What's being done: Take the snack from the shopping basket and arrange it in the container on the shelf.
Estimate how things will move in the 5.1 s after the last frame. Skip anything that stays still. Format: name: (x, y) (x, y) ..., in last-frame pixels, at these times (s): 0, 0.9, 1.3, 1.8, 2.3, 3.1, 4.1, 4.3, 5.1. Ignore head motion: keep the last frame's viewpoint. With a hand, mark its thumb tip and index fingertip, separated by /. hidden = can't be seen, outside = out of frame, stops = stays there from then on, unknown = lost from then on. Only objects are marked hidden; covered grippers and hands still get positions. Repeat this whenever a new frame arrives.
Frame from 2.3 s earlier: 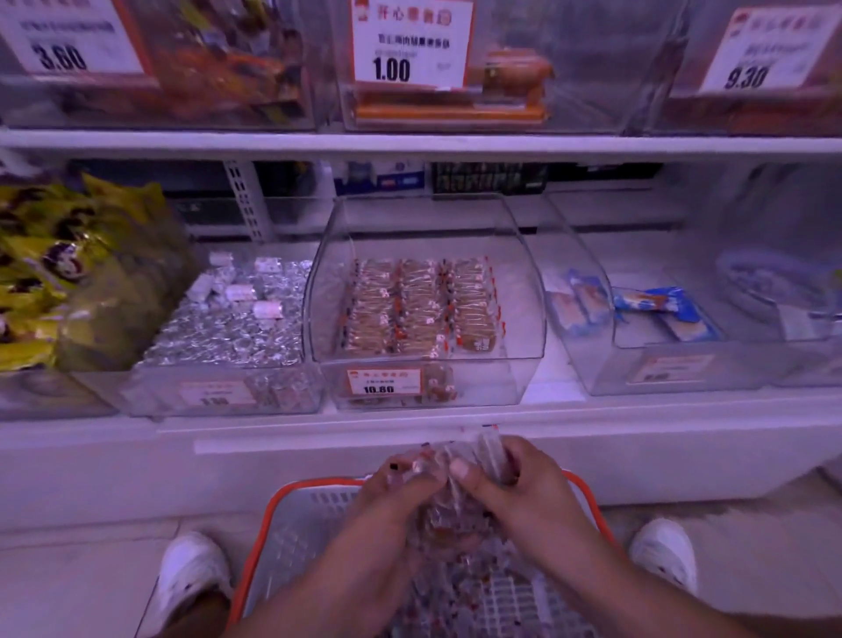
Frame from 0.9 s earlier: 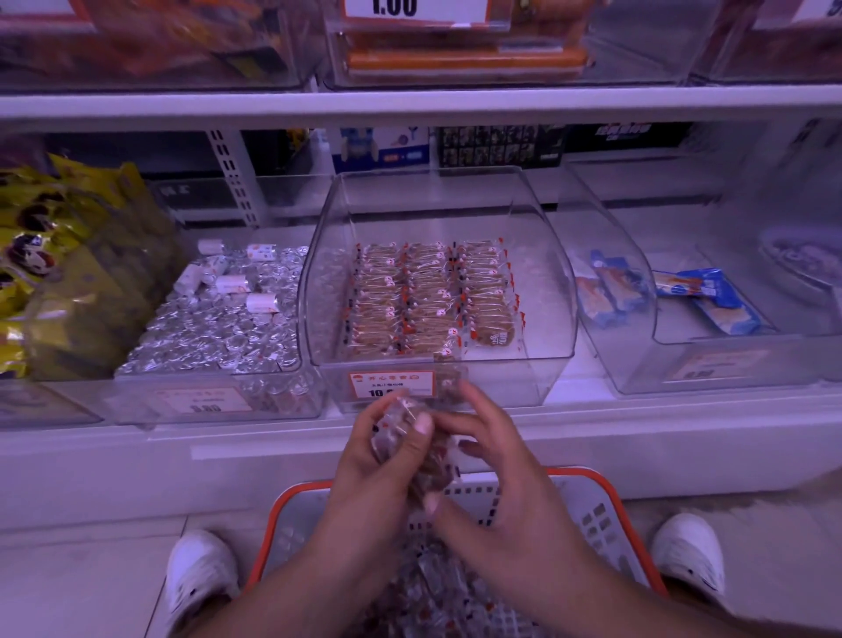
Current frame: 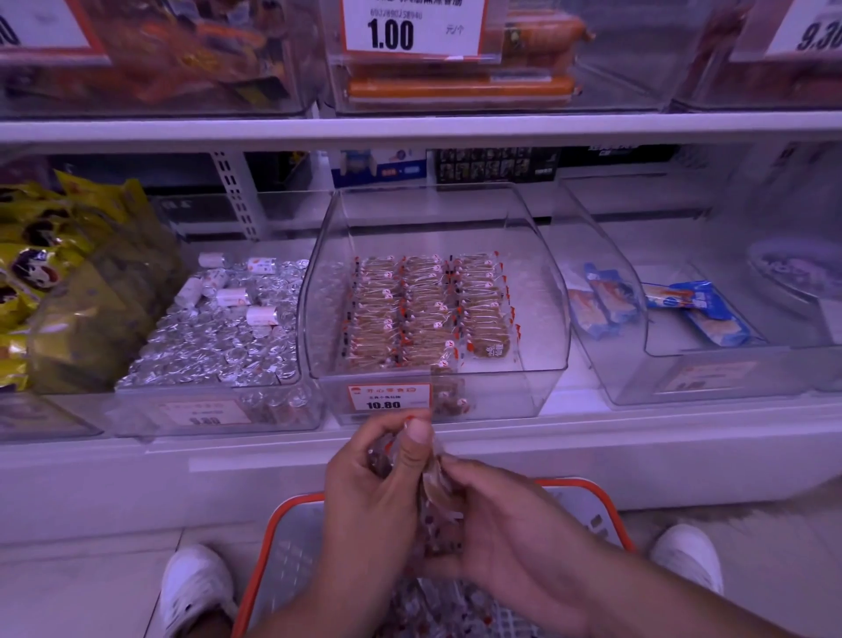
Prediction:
bunch of clear-wrapped brown snacks: (428, 484) (438, 433) (491, 424) (507, 316) (506, 349) (501, 357) (497, 370) stops
left hand: (431, 419)/(429, 417) (451, 427)/(411, 353) (493, 466)/(524, 389) (513, 359)/(498, 308) (507, 381)/(529, 327) (492, 364)/(505, 305) (504, 517)/(519, 513) outside/(457, 626) outside
right hand: (427, 458)/(383, 473) (446, 431)/(424, 402) (476, 463)/(490, 327) (554, 339)/(567, 270) (609, 310)/(615, 272) (587, 335)/(587, 283) (558, 549)/(542, 541) outside outside

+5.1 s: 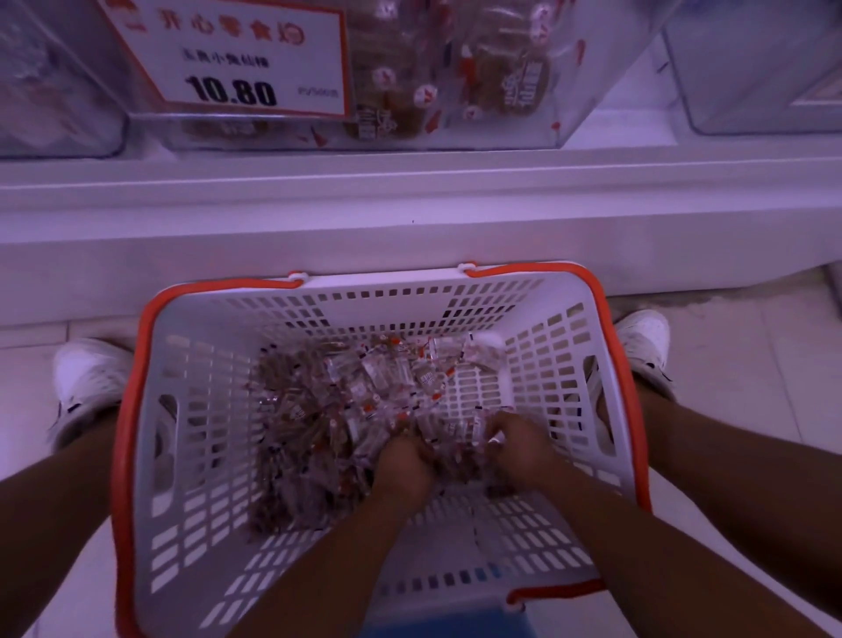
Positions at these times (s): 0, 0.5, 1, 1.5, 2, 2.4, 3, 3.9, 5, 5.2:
bunch of clear-wrapped brown snacks: (458, 454) (429, 362) (323, 279) (396, 279) (351, 261) (380, 224) (387, 185) (377, 191) (540, 10) outside
left hand: (429, 465)/(432, 457) (401, 372)/(421, 366) (385, 199)/(397, 227) (361, 230)/(386, 220) (275, 139)/(390, 226) (361, 151)/(387, 177) (278, 96)/(296, 181) (316, 126)/(399, 169) (493, 22)/(508, 16) (488, 18)/(488, 33)
right hand: (489, 447)/(487, 443) (466, 337)/(471, 315) (357, 377)/(329, 273) (451, 173)/(446, 129) (354, 214)/(314, 146) (504, 203)/(523, 96) (538, 141)/(526, 79) (382, 209)/(341, 143) unknown

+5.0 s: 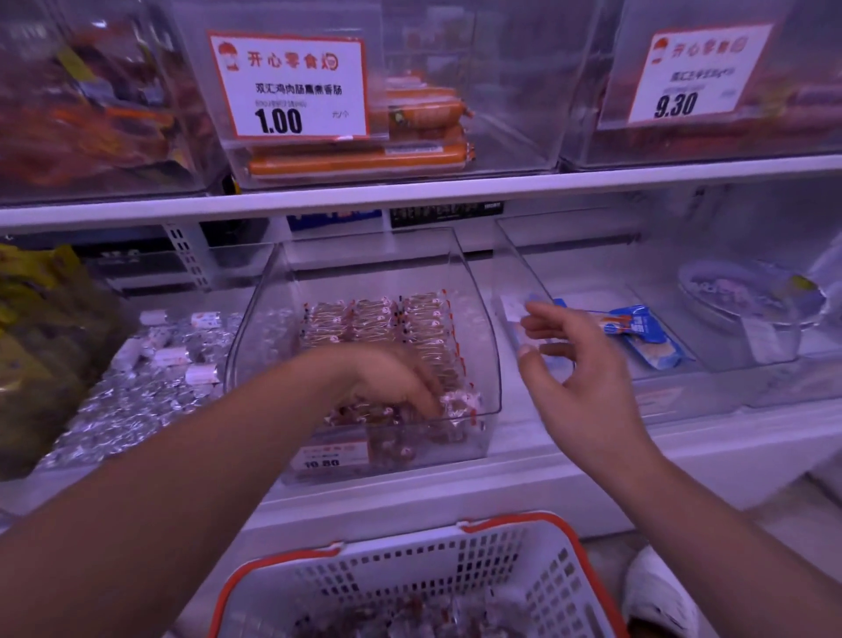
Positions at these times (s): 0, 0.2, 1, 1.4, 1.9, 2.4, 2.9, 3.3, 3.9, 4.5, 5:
bunch of clear-wrapped brown snacks: (454, 408) (455, 398) (454, 403) (456, 412) (454, 418) (458, 408) (450, 399) (451, 396) (457, 397) (457, 399) (448, 386)
left hand: (433, 418)/(442, 408) (432, 412)/(436, 412) (439, 406)/(432, 419) (429, 423)/(429, 419) (441, 433)/(439, 427) (452, 412)/(451, 405) (442, 423)/(442, 401) (430, 422)/(445, 400) (453, 412)/(454, 404) (464, 434)/(458, 381) (438, 387)/(438, 372)
right hand: (527, 344)/(524, 299) (518, 352)/(514, 314) (512, 367)/(498, 333) (511, 369)/(497, 338) stops

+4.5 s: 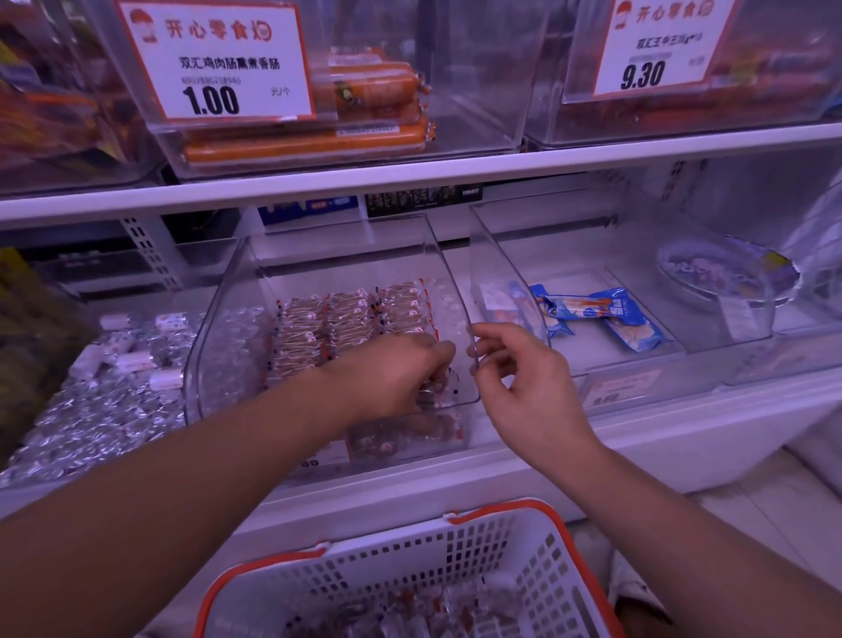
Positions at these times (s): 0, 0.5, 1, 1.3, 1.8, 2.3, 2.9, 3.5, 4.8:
left hand: (443, 428)/(435, 374) (415, 381)/(414, 366) (435, 398)/(440, 381) (435, 397)/(438, 387) (409, 415)/(401, 407) (409, 419)/(407, 407) (420, 404)/(421, 390) (420, 378)/(420, 379) outside/(335, 629)
right hand: (488, 364)/(469, 328) (487, 361)/(469, 329) (488, 363)/(468, 329) (488, 364)/(470, 329) (489, 363)/(469, 331) (489, 363)/(469, 330) (488, 363)/(470, 330) (489, 363)/(468, 330) outside

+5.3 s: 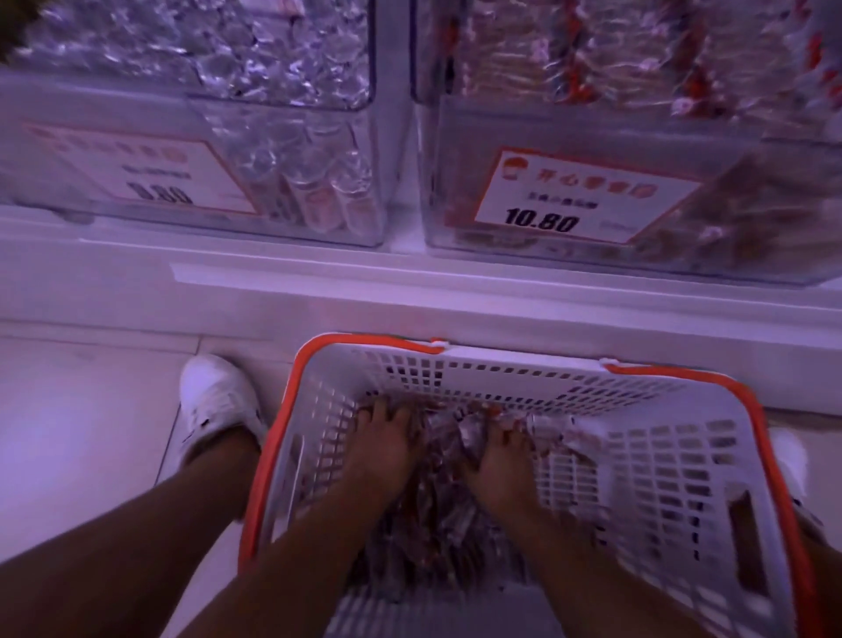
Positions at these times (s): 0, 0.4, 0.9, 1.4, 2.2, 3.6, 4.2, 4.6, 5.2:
bunch of clear-wrapped brown snacks: hidden hidden (494, 456) (734, 520) (710, 352) (646, 356) (650, 404) (626, 411) (634, 369)
left hand: (419, 432)/(409, 400) (431, 457)/(446, 418) (453, 449)/(463, 444) (571, 457)/(678, 492) (791, 381)/(737, 295) (646, 325)/(588, 281) (726, 374)/(662, 307) (650, 301)/(634, 282) (579, 309)/(554, 250)
right hand: (458, 447)/(497, 409) (444, 472)/(451, 433) (514, 454)/(516, 447) (742, 477)/(652, 461) (704, 329)/(711, 343) (747, 307)/(718, 305) (751, 298)/(619, 335) (623, 415)/(586, 340) (729, 375)/(639, 323)

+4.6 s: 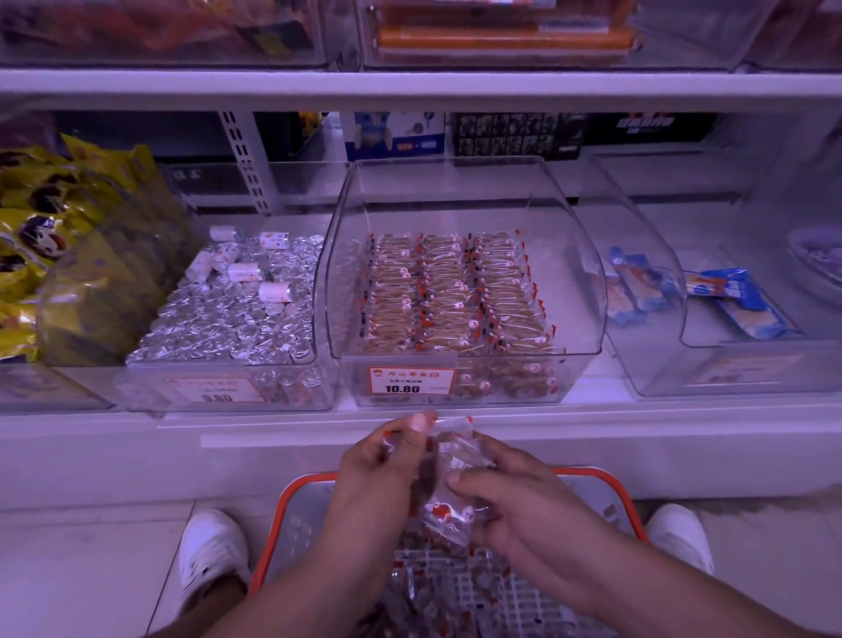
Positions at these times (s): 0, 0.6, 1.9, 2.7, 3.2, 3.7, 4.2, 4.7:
bunch of clear-wrapped brown snacks: (445, 480) (449, 458) (396, 223) (393, 224) (388, 233) (387, 238) (384, 232) (391, 245)
left hand: (435, 424)/(444, 416) (426, 432)/(414, 403) (301, 271)/(289, 240) (336, 306)/(316, 249) (337, 303)/(319, 252) (334, 304)/(318, 250) (327, 309)/(307, 255) outside
right hand: (445, 483)/(426, 447) (464, 452)/(443, 435) (380, 234)/(382, 208) (394, 242)/(392, 205) (404, 261)/(388, 210) (404, 249)/(395, 214) (398, 233)/(405, 187) outside

